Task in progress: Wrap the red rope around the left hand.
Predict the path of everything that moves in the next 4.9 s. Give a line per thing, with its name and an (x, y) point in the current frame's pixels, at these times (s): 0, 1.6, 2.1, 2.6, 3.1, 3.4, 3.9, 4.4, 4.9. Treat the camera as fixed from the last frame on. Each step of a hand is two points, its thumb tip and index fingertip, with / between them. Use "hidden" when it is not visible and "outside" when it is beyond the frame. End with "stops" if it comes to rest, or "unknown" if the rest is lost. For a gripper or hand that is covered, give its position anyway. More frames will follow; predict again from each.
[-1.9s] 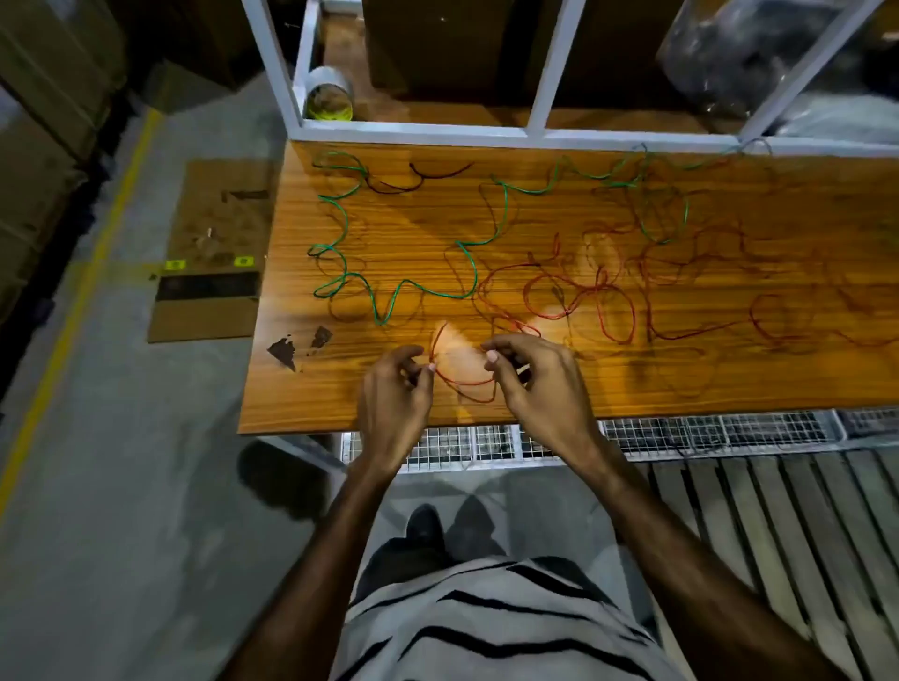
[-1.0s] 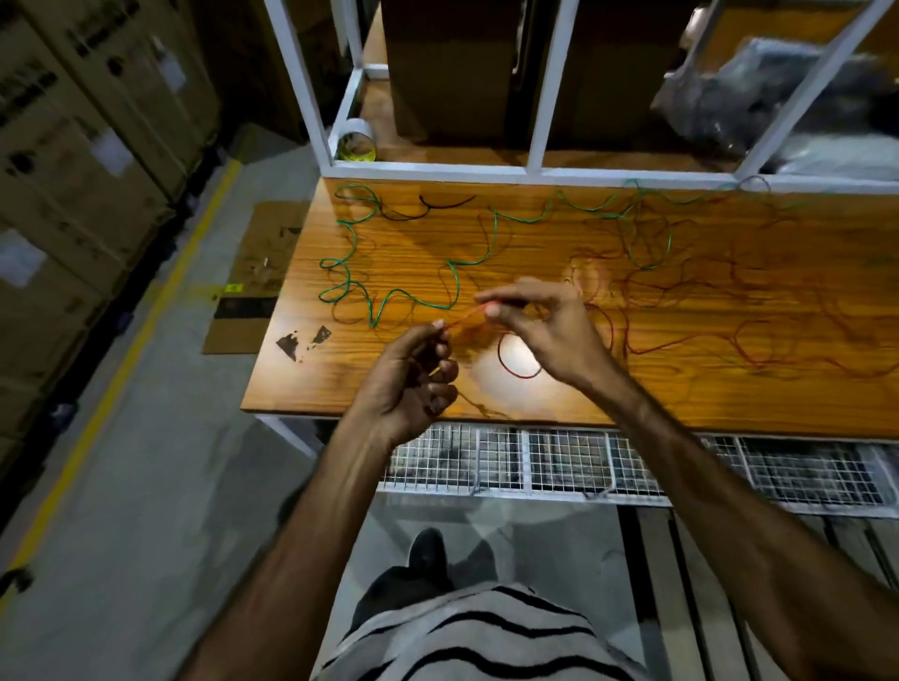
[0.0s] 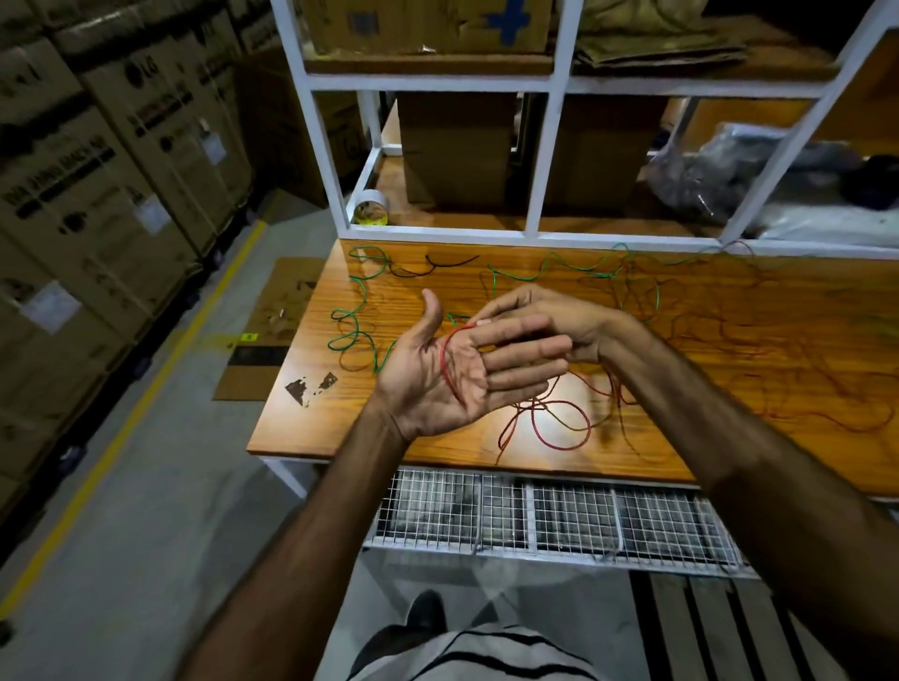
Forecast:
red rope: (537, 404) (514, 404) (527, 433) (525, 414) (466, 380) (453, 363) (466, 362) (464, 349) (486, 341)
right hand: (489, 329)/(472, 334) (467, 370)/(460, 379) (490, 397)/(493, 409) (479, 381)/(485, 381) (485, 371)/(472, 359) (480, 364)/(483, 334) (473, 339)/(462, 329) (490, 363)/(462, 361) (499, 315)/(488, 332)

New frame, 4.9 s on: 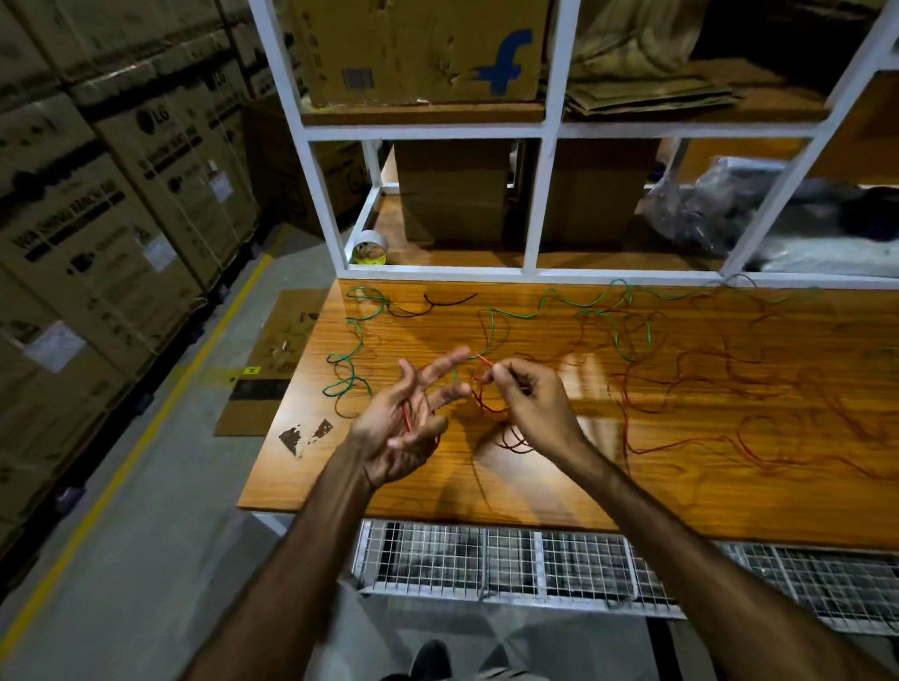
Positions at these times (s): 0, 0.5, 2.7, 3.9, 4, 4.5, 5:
red rope: (482, 393) (459, 432) (469, 449) (465, 426) (458, 426) (468, 372) (478, 356)
left hand: (413, 358)/(470, 358) (465, 376)/(514, 419) (469, 383)/(504, 395) (483, 367)/(543, 420) (481, 370)/(552, 411) (471, 328)/(450, 294) (515, 352)/(502, 303)
right hand: (495, 366)/(484, 384) (494, 375)/(473, 336) (483, 398)/(472, 396) (495, 379)/(495, 390) (493, 376)/(493, 388) (481, 388)/(489, 410) (506, 395)/(512, 414)

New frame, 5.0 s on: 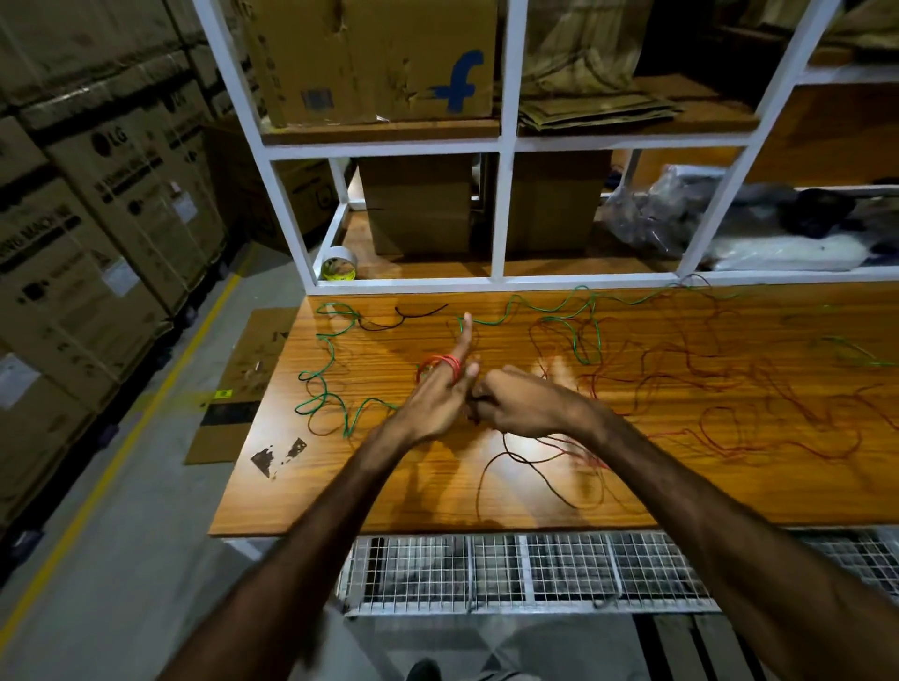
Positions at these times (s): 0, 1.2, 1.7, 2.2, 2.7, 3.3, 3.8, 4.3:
red rope: (447, 365) (447, 416) (458, 416) (436, 395) (442, 410) (447, 395) (445, 369) (481, 391)
left hand: (481, 358)/(467, 312) (451, 371)/(469, 411) (446, 355)/(457, 387) (443, 348)/(461, 376) (454, 372)/(469, 397) (469, 347)/(515, 352) (428, 319)/(419, 305) (484, 350)/(486, 412)
right hand: (476, 402)/(483, 420) (452, 365)/(462, 391) (467, 373)/(458, 375) (477, 383)/(477, 402) (484, 365)/(471, 379) (479, 371)/(466, 380) (471, 402)/(476, 421) (473, 402)/(481, 416)

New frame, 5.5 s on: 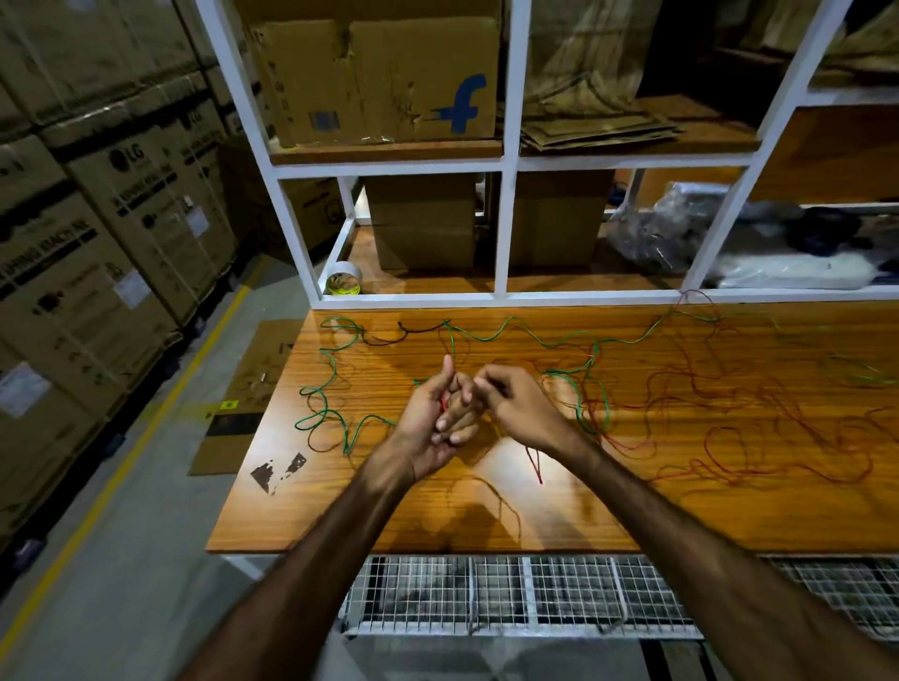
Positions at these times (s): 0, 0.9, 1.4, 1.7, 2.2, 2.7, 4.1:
red rope: (447, 403) (440, 412) (432, 399) (416, 369) (468, 426) (455, 428) (466, 425)
left hand: (455, 362)/(473, 400) (461, 369)/(464, 417) (395, 359)/(441, 352) (426, 341)/(438, 335) (488, 385)/(520, 454) (483, 393)/(521, 453) (458, 376)/(464, 404)
right hand: (475, 382)/(474, 404) (476, 406)/(482, 413) (468, 418)/(492, 427) (473, 425)/(490, 435) (485, 383)/(490, 385) (468, 391)/(459, 413) (488, 419)/(479, 424)

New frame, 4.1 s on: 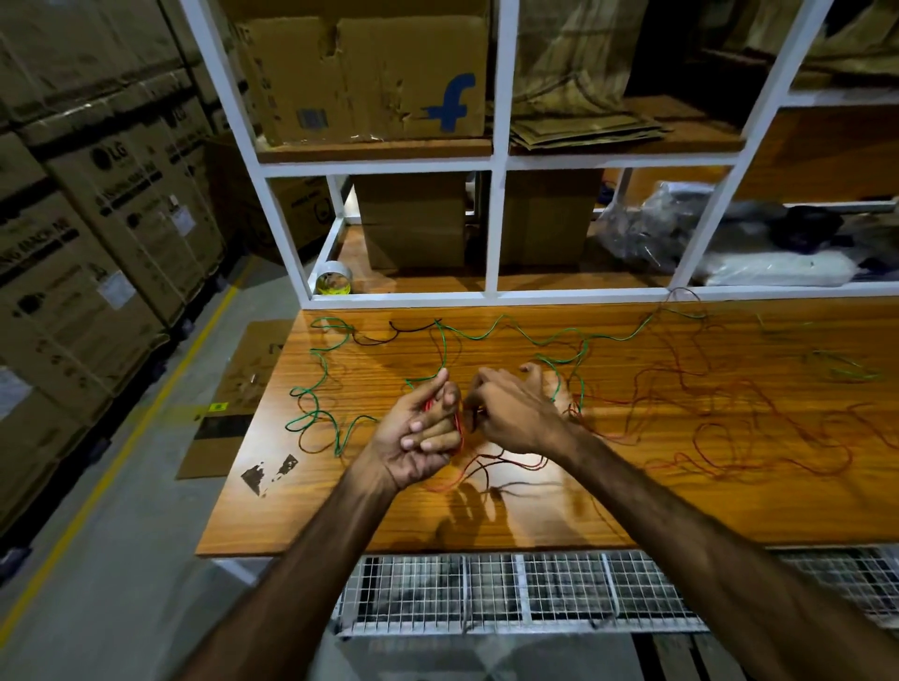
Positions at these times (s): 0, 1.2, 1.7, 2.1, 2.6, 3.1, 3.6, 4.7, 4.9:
red rope: (458, 424) (431, 406) (388, 382) (376, 387) (444, 353) (406, 397) (435, 407) (467, 393) (474, 416)
left hand: (449, 375)/(456, 403) (461, 380)/(459, 419) (386, 338)/(386, 374) (392, 352)/(396, 386) (415, 352)/(419, 384) (428, 367)/(426, 398) (426, 348)/(429, 377) (475, 365)/(459, 423) (481, 388)/(485, 439)
right hand: (480, 417)/(471, 422) (503, 376)/(496, 381) (557, 392)/(555, 390) unknown

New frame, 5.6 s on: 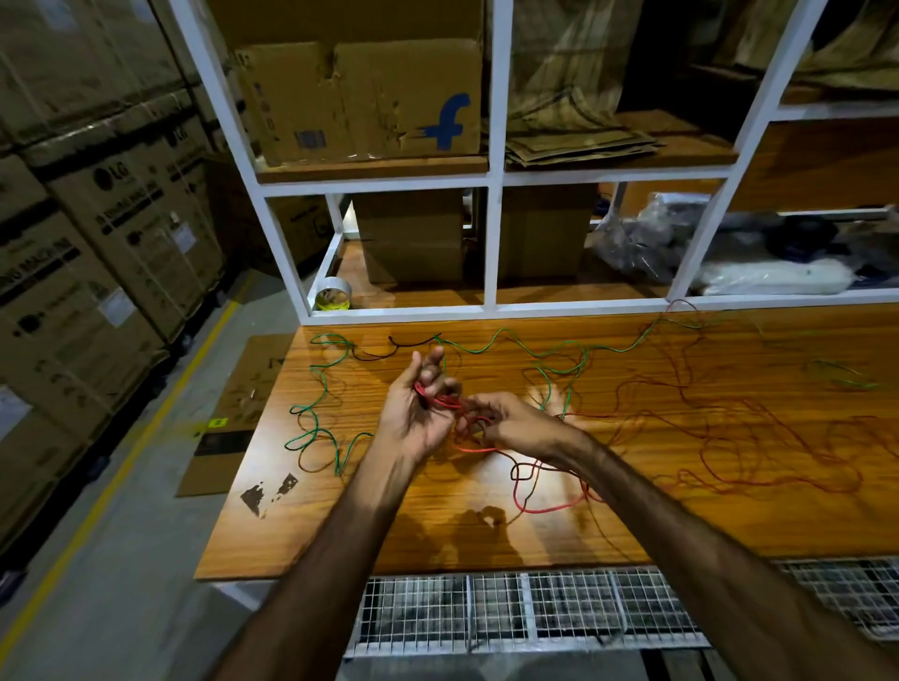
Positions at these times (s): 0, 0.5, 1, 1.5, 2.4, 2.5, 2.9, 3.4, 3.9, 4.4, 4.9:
red rope: (441, 402) (409, 361) (445, 378) (475, 413) (479, 414) (477, 412) (475, 421) (480, 424) (502, 447) (448, 375) (476, 395)
left hand: (424, 352)/(445, 354) (420, 336)/(448, 333) (470, 370)/(467, 411) (477, 382)/(484, 429) (486, 378)/(503, 393) (484, 377)/(501, 391) (481, 383)/(499, 417) (493, 388)/(511, 448) (497, 379)/(518, 422) (430, 330)/(456, 326) (509, 383)/(499, 438)
right hand: (471, 444)/(451, 425) (490, 436)/(464, 430) (513, 401)/(493, 410) (529, 392)/(517, 405) (493, 408)/(488, 400) (486, 416)/(486, 406) (496, 418)/(493, 421) (508, 389)/(507, 396) (491, 380)/(500, 404) (472, 426)/(473, 445) (489, 419)/(499, 436)

